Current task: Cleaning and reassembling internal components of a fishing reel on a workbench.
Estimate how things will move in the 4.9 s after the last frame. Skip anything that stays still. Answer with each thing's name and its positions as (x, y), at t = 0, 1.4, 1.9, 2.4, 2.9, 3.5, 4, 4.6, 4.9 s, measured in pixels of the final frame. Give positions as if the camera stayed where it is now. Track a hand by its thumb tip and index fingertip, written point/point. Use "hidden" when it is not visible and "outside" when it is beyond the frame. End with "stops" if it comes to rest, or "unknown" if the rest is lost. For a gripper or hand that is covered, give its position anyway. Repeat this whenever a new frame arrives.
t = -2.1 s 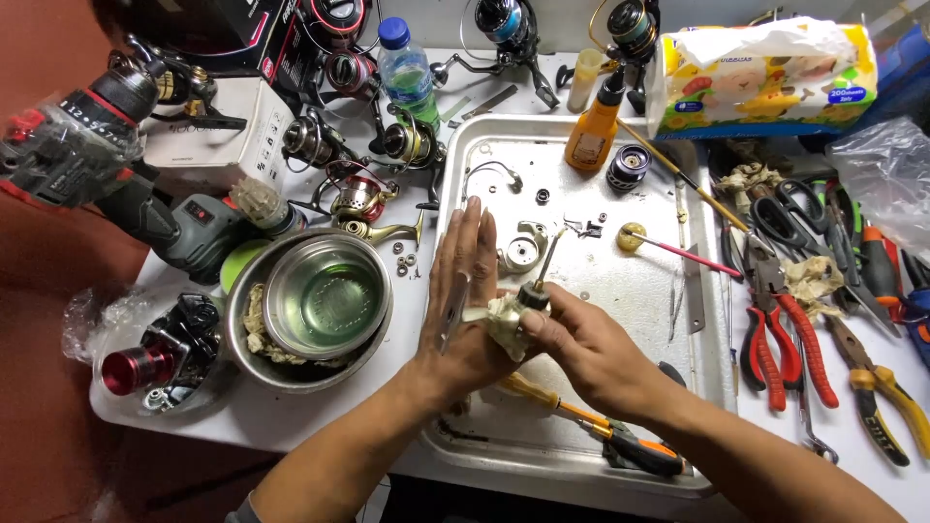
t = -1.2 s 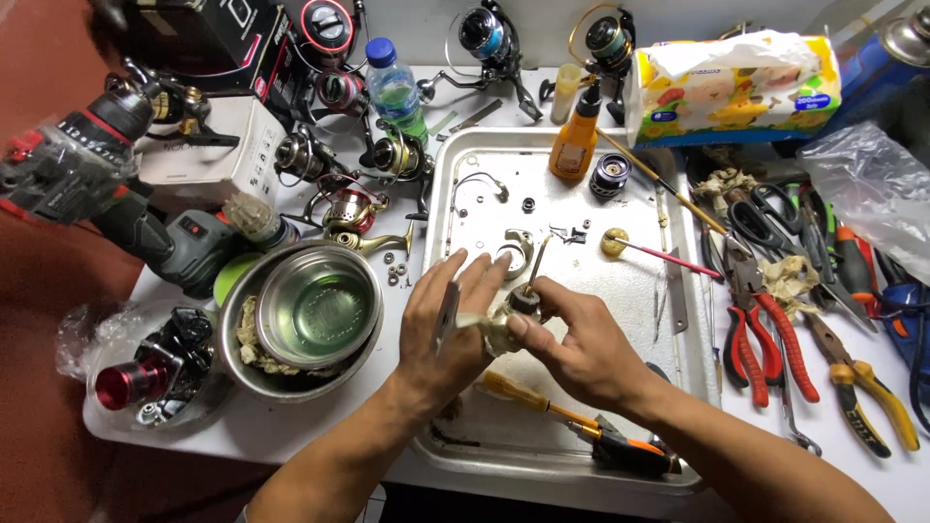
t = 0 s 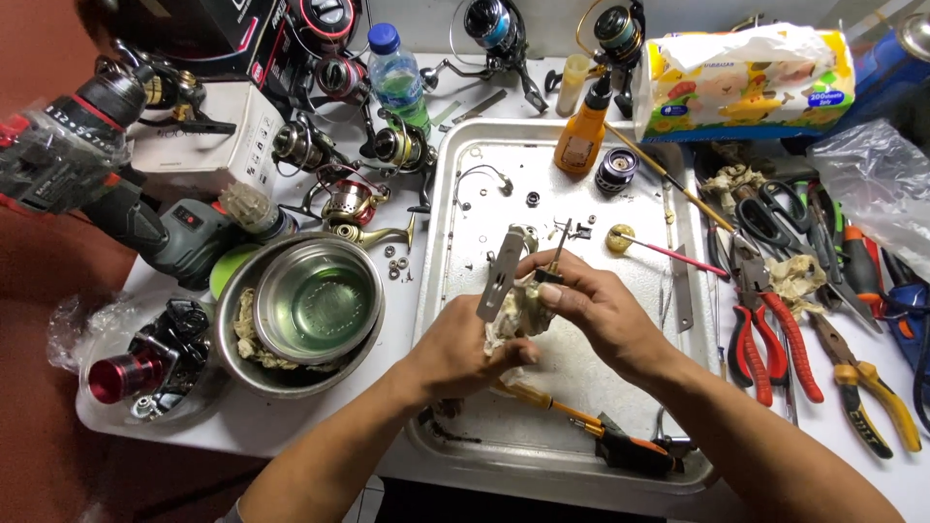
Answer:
silver fishing reel body with shaft: (530, 302) (733, 201) (742, 199) (726, 204) (597, 274) (578, 280) (575, 280) (540, 244) (529, 233)
crumpled stained wiping tissue: (504, 325) (650, 221) (659, 223) (648, 226) (553, 276) (542, 288) (572, 328) (575, 307) (580, 270)
left hand: (547, 355)/(520, 344) (456, 444)/(445, 519) (481, 380)/(469, 440) (448, 417)/(427, 468) (594, 324)/(566, 240) (554, 284)/(561, 258) (463, 251)/(529, 248) (459, 237)/(498, 230) (465, 247)/(499, 237)
right hand: (539, 286)/(513, 286) (782, 179)/(735, 198) (791, 179)/(706, 168) (779, 191)/(688, 168) (622, 259)/(581, 209) (601, 260)/(560, 225) (589, 253)/(574, 282) (551, 275)/(544, 263) (575, 253)/(578, 239)

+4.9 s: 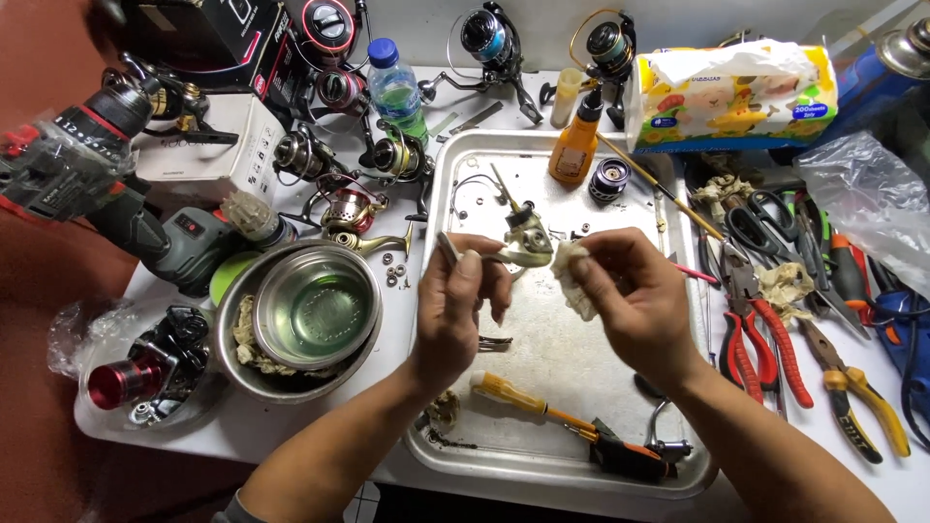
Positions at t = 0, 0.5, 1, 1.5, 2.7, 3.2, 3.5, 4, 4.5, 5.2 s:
silver fishing reel body with shaft: (526, 244) (543, 259) (546, 270) (566, 269) (543, 254) (545, 265) (549, 273) (548, 266) (541, 274) (558, 272)
crumpled stained wiping tissue: (575, 280) (576, 285) (589, 310) (604, 304) (608, 302) (612, 301) (590, 306) (606, 298) (609, 289) (584, 303)
left hand: (465, 257)/(497, 248) (469, 266)/(507, 264) (466, 262)/(495, 250) (507, 266)/(510, 263) (475, 255)/(484, 225) (472, 264)/(479, 229) (477, 264)/(482, 232) (476, 272)/(479, 247) (471, 260)/(470, 229) (522, 285)/(487, 223)
right hand: (571, 264)/(573, 250) (564, 282)/(564, 254) (575, 266)/(559, 271) (583, 273)/(584, 272) (592, 282)/(597, 263) (589, 275)/(588, 232) (553, 315)/(553, 249) (575, 282)/(582, 265) (611, 251)/(590, 233) (541, 294)/(565, 266)

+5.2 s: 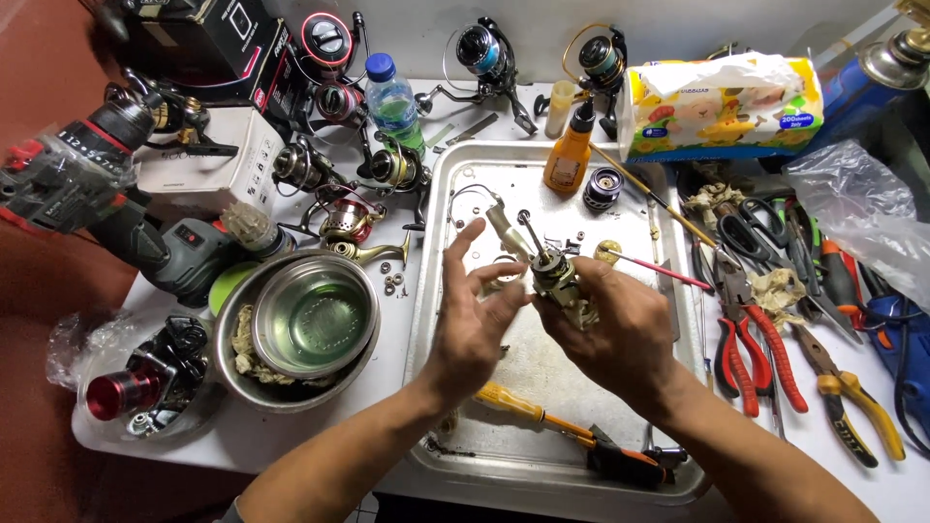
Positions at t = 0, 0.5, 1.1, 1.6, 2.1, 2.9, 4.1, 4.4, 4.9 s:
silver fishing reel body with shaft: (554, 279) (529, 285) (539, 304) (533, 295) (537, 304) (522, 290) (525, 279) (519, 277) (522, 286)
crumpled stained wiping tissue: (580, 309) (586, 318) (588, 317) (581, 304) (578, 315) (567, 304) (559, 281) (517, 301) (541, 270)
left hand: (518, 293)/(483, 232) (533, 304)/(534, 256) (544, 337)/(548, 290) (542, 327)/(543, 275) (553, 339)/(546, 283) (516, 316)/(525, 263) (502, 276)/(534, 240) (495, 277)/(528, 246) (505, 300)/(529, 241)
right hand: (538, 301)/(561, 273) (560, 332)/(570, 272) (586, 315)/(588, 298) (555, 309)/(565, 289) (562, 308)/(566, 299) (550, 309)/(562, 295) (555, 294)/(554, 280) (524, 314)/(507, 299) (553, 294)/(533, 270)

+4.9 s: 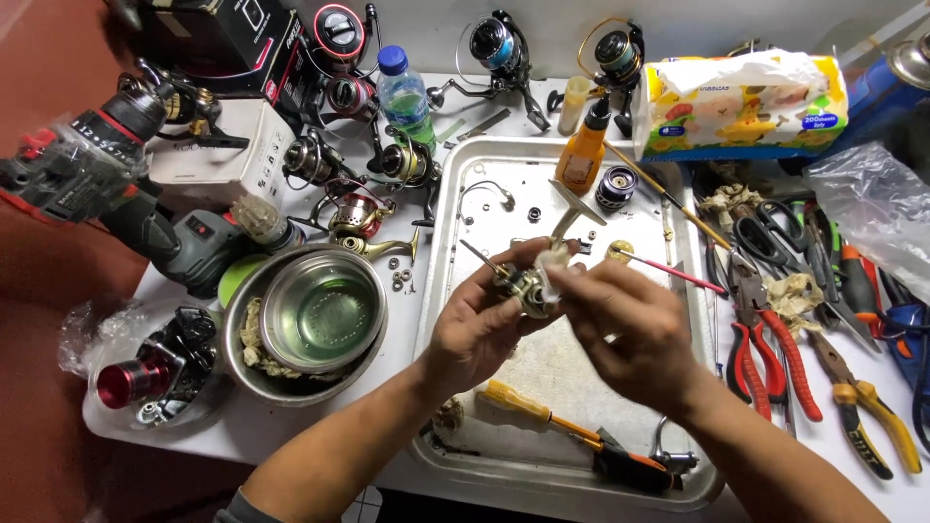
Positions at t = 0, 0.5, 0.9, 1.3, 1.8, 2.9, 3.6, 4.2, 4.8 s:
silver fishing reel body with shaft: (533, 286) (507, 268) (505, 267) (502, 265) (534, 292) (538, 296) (535, 292) (544, 292) (537, 316)
crumpled stained wiping tissue: (554, 270) (534, 285) (533, 281) (532, 295) (596, 302) (595, 323) (596, 301) (570, 340) (577, 369)
left hand: (516, 300)/(541, 241) (491, 291)/(507, 226) (491, 285)/(508, 227) (484, 284)/(499, 223) (527, 323)/(534, 257) (557, 334)/(556, 261) (549, 321)/(550, 251) (558, 323)/(562, 266) (543, 328)/(562, 292)
right hand: (565, 295)/(545, 270) (537, 323)/(520, 282) (520, 335)/(520, 272) (535, 334)/(518, 289) (580, 289)/(568, 258) (576, 297)/(568, 286) (576, 297)/(564, 288) (579, 309)/(569, 301) (571, 337)/(559, 341)

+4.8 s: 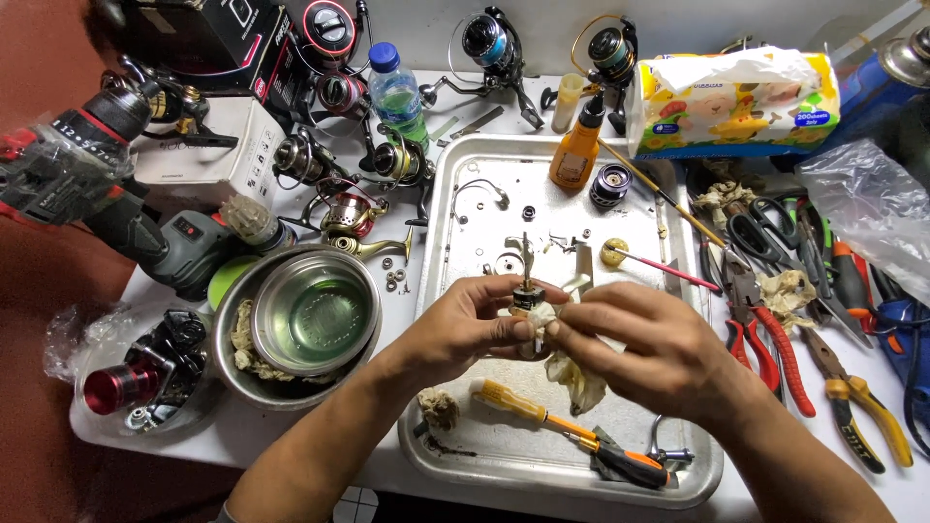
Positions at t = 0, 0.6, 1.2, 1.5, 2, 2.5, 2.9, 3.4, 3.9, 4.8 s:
silver fishing reel body with shaft: (532, 317) (541, 308) (522, 314) (519, 336) (526, 298) (543, 319) (507, 296) (517, 290) (495, 291) (502, 288)
crumpled stained wiping tissue: (573, 370) (564, 361) (554, 372) (516, 352) (559, 323) (570, 366) (569, 333) (534, 316) (511, 310) (520, 297)
left hand: (538, 328)/(556, 292) (557, 340)/(561, 293) (523, 331)/(538, 315) (525, 334)/(534, 351) (540, 349)/(544, 293) (543, 328)/(569, 329) (533, 326)/(527, 269) (523, 327)/(529, 277) (510, 322)/(504, 268) (518, 324)/(515, 270)
right hand: (566, 338)/(554, 342) (558, 314)/(559, 310) (545, 341)/(534, 350) (546, 376)/(548, 374) (556, 317)/(551, 308) (548, 315)/(553, 319) (578, 298)/(563, 291) (556, 326)/(537, 305) (536, 345)/(514, 310) (543, 323)/(522, 299)

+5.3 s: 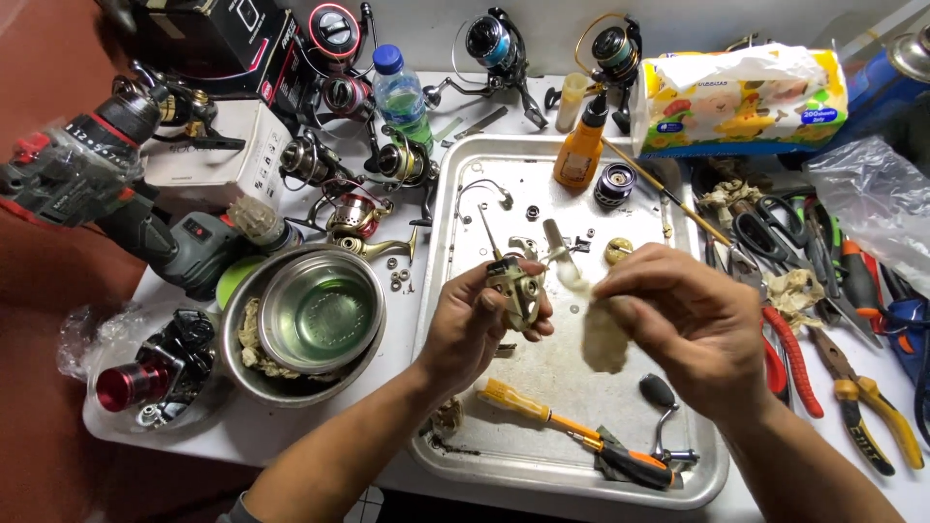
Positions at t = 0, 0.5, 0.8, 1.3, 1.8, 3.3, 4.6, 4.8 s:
silver fishing reel body with shaft: (517, 293) (545, 313) (547, 314) (544, 316) (545, 320) (537, 309) (537, 291) (528, 290)
crumpled stained wiping tissue: (603, 331) (576, 334) (572, 325) (583, 330) (572, 321) (557, 305) (560, 294) (566, 281)
left hand: (496, 297)/(539, 273) (556, 331)/(561, 319) (560, 330)/(563, 319) (541, 310)/(564, 310) (556, 329)/(558, 331) (530, 302)/(558, 296) (513, 311)/(534, 247) (492, 297)/(531, 247)
right hand: (620, 311)/(605, 289) (571, 319)/(583, 311) (569, 313)/(590, 326) (587, 311)/(591, 307) (579, 316)/(587, 325) (562, 328)/(552, 302) (594, 285)/(553, 254) (569, 297)/(538, 278)

